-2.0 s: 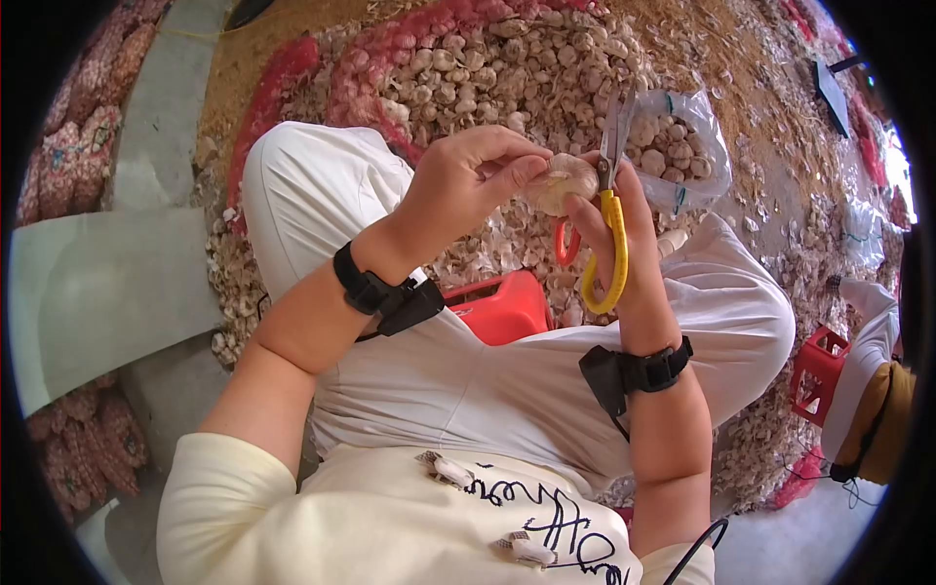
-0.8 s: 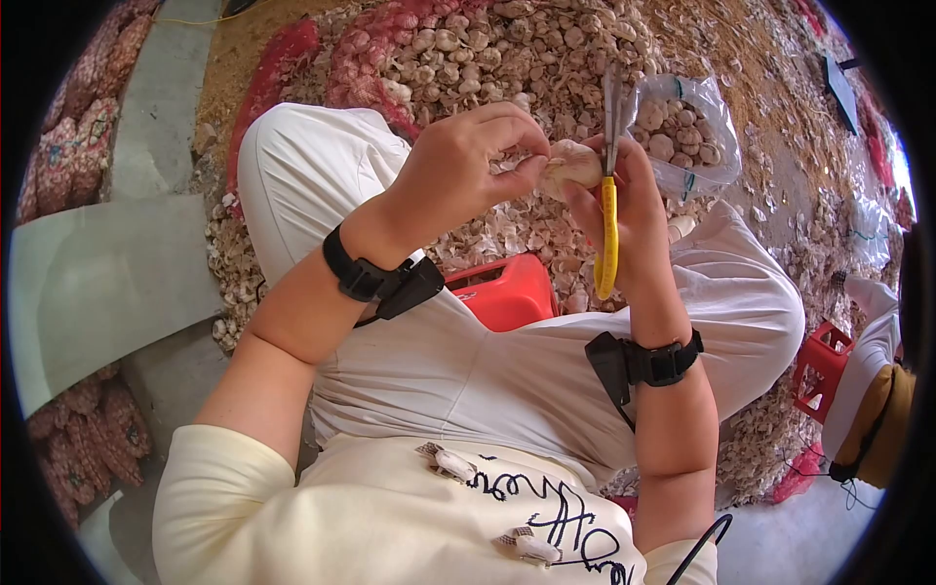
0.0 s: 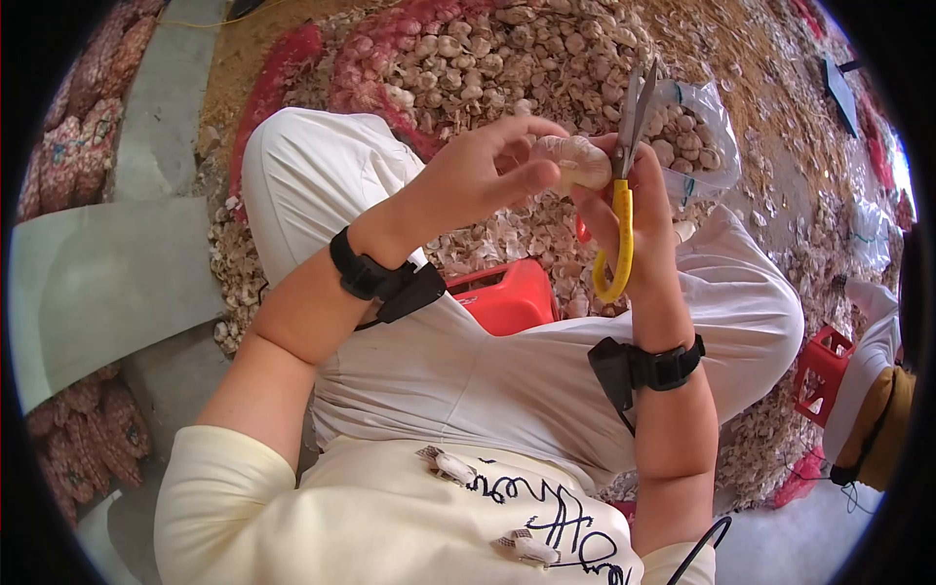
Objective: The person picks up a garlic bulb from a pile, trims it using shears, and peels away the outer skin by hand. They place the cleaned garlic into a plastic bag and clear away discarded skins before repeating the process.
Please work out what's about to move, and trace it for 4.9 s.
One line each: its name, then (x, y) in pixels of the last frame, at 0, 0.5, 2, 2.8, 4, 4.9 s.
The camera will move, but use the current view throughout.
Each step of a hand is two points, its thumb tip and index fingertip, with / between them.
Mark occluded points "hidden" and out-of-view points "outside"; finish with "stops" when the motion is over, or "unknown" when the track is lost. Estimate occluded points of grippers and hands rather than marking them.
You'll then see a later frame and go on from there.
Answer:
shears with red and yellow handles: (620, 181) (625, 182) (629, 186) (633, 184) (625, 188) (642, 177)
garlic bulb: (575, 164) (574, 168) (587, 175) (579, 174) (583, 181) (589, 164)
left hand: (552, 168)/(557, 144) (549, 140)/(570, 140) (553, 182)/(575, 163) (536, 139)/(546, 108) (550, 187)/(569, 161) (548, 145)/(562, 122)
right hand: (577, 190)/(599, 145) (574, 191)/(598, 147) (583, 200)/(602, 150) (586, 198)/(605, 150) (577, 201)/(598, 156) (604, 181)/(619, 138)

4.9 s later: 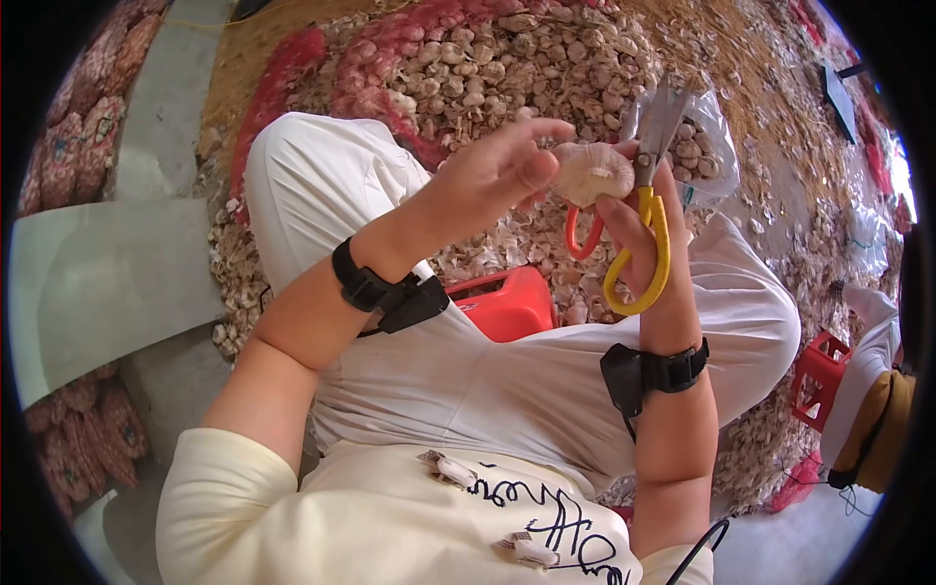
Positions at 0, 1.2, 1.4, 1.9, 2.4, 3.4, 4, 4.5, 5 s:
shears with red and yellow handles: (643, 187) (623, 191) (619, 195) (615, 200) (628, 195) (609, 193) (602, 196) (623, 185) (636, 184)
garlic bulb: (592, 174) (575, 192) (571, 196) (562, 206) (579, 194) (562, 174) (561, 182) (566, 184) (580, 175)
left hand: (553, 155)/(566, 132) (577, 211)/(575, 164) (573, 200)/(576, 173) (544, 140)/(558, 167) (567, 226)/(577, 166) (562, 171)/(565, 150) (566, 168)/(567, 153) (547, 145)/(547, 163) (525, 119)/(527, 99)
right hand: (607, 191)/(622, 148) (597, 190)/(594, 177) (596, 197)/(592, 179) (580, 217)/(584, 175) (587, 211)/(597, 160) (576, 193)/(583, 164) (565, 202)/(580, 165) (590, 182)/(597, 157) (595, 186)/(605, 154)

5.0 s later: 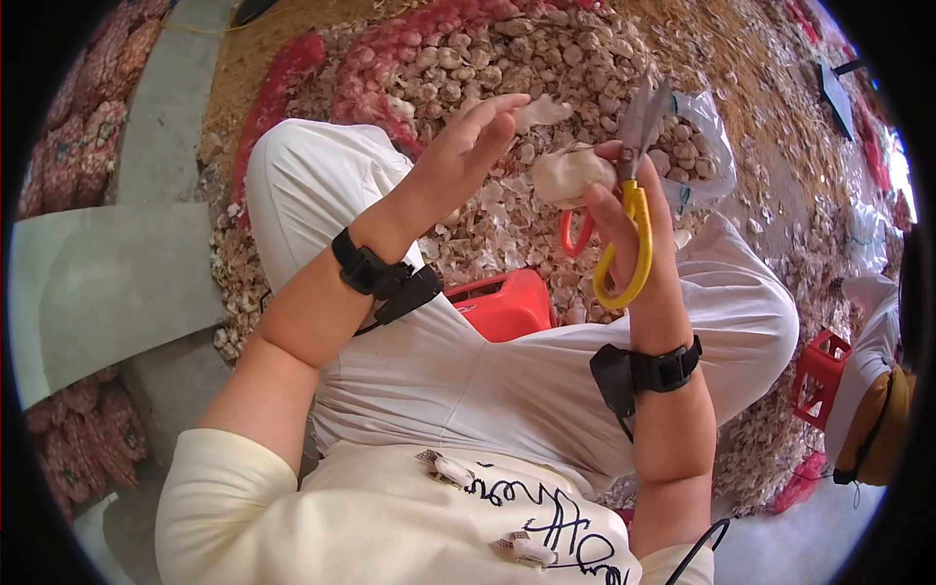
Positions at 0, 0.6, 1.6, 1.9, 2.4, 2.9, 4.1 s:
shears with red and yellow handles: (627, 183) (603, 193) (618, 184) (622, 181) (621, 181) (605, 190) (620, 190)
garlic bulb: (572, 175) (558, 179) (567, 175) (569, 179) (575, 186) (566, 195) (508, 126)
left hand: (518, 121)/(520, 102) (559, 197)/(548, 152) (565, 223)/(569, 137) (569, 206)/(572, 148) (565, 221)/(577, 152) (540, 204)/(572, 153) (491, 101)/(526, 106)
right hand: (586, 186)/(597, 154) (559, 201)/(572, 161) (598, 179)/(586, 166) (600, 175)/(588, 161) (603, 169)/(594, 167) (574, 191)/(569, 172) (575, 193)/(600, 155)

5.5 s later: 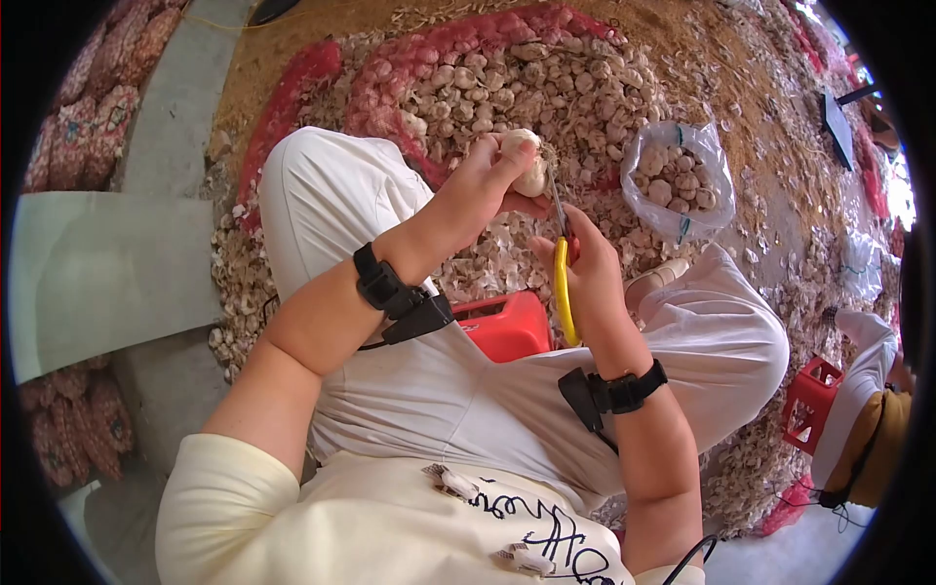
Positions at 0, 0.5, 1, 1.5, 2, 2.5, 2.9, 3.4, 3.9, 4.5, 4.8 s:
left hand: (521, 142)/(533, 150) (533, 166)/(536, 153) (535, 155)/(539, 147) (532, 152)/(544, 161) (555, 169)/(535, 169) (519, 145)/(529, 161) (509, 129)/(537, 137) (547, 168)/(534, 148) (529, 150)/(537, 147) (548, 180)/(532, 131) (550, 185)/(529, 136)
right hand: (527, 246)/(557, 212) (533, 247)/(565, 196) (536, 245)/(559, 193) (539, 239)/(567, 192) (540, 240)/(560, 202) (538, 234)/(560, 202) (528, 247)/(566, 193) (534, 237)/(567, 198) (538, 240)/(575, 197) (537, 237)/(573, 182) (542, 236)/(572, 190)

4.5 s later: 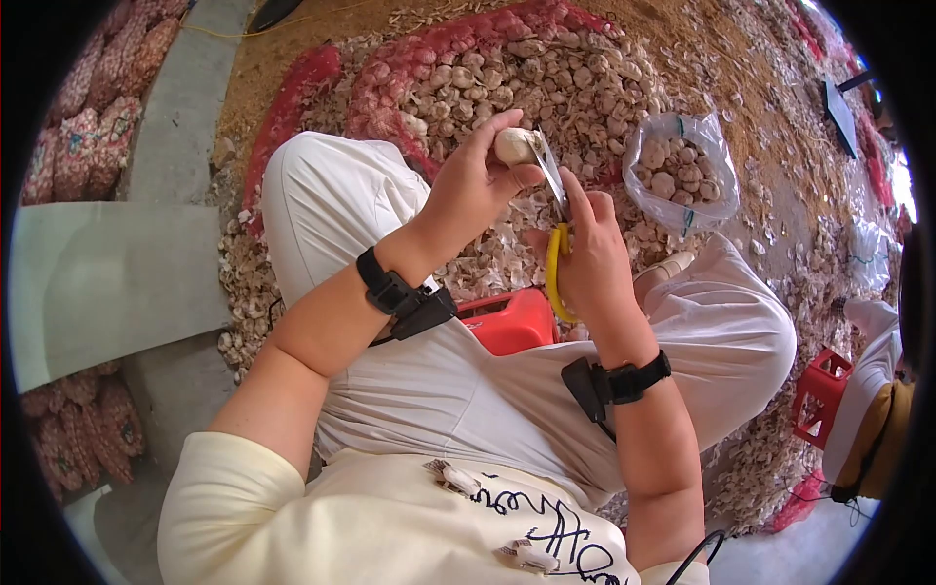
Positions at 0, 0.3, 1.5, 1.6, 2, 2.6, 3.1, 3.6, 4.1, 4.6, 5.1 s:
garlic bulb: (515, 146) (514, 149) (506, 141) (509, 142) (515, 148) (505, 135) (511, 145) (502, 135) (503, 149) (501, 133) (522, 149)
left hand: (542, 174)/(524, 125) (544, 178)/(521, 131) (527, 166)/(508, 122) (528, 168)/(509, 124) (528, 172)/(511, 126) (523, 153)/(504, 126) (530, 163)/(509, 137) (516, 144)/(505, 133) (526, 159)/(509, 141) (520, 146)/(521, 124) (540, 171)/(532, 127)
right hand: (534, 232)/(568, 175) (539, 230)/(568, 184) (518, 247)/(563, 188) (517, 245)/(561, 189) (528, 232)/(560, 202) (526, 240)/(570, 190) (531, 234)/(569, 196) (527, 242)/(567, 191) (530, 234)/(566, 195) (539, 238)/(575, 186) (533, 238)/(570, 183)

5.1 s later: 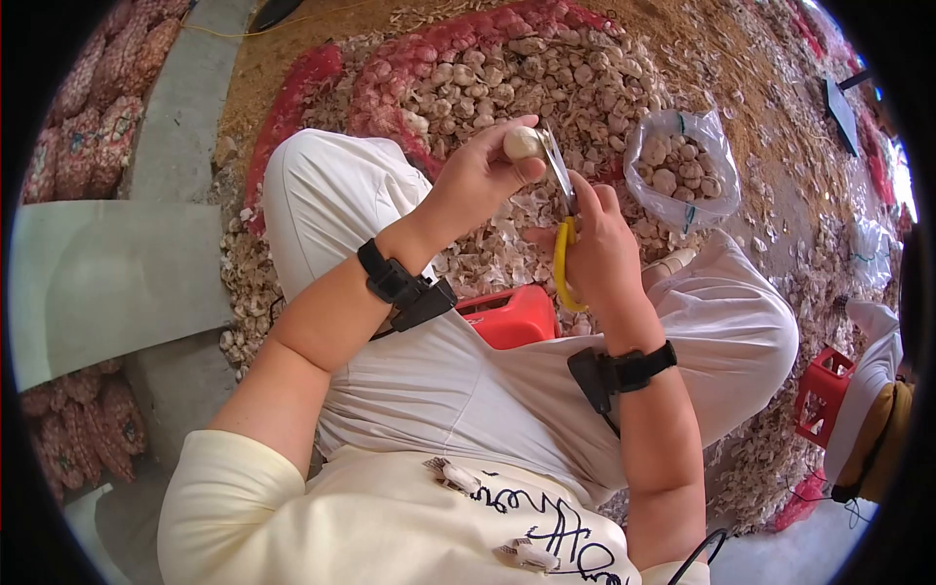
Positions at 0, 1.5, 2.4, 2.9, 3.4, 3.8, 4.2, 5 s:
shears with red and yellow handles: (570, 215) (591, 202) (656, 177) (687, 192) (722, 176) (706, 177) (698, 170) (592, 220)
garlic bulb: (522, 143) (497, 196) (620, 185) hidden hidden hidden hidden hidden
garlic bulb with dry stem: hidden hidden hidden hidden hidden (486, 124) (522, 83) (528, 145)
left hand: (541, 164)/(533, 122) (513, 165)/(517, 173) (618, 172)/(622, 184) (515, 175)/(519, 179) (466, 143)/(452, 128) (495, 129)/(482, 119) (515, 60)/(530, 73) (511, 132)/(529, 129)
right hand: (534, 231)/(571, 178) (549, 212)/(576, 190) (640, 170)/(636, 172) (669, 182)/(653, 164) (737, 173)/(699, 154) (713, 175)/(685, 169) (682, 163)/(673, 157) (551, 246)/(590, 190)

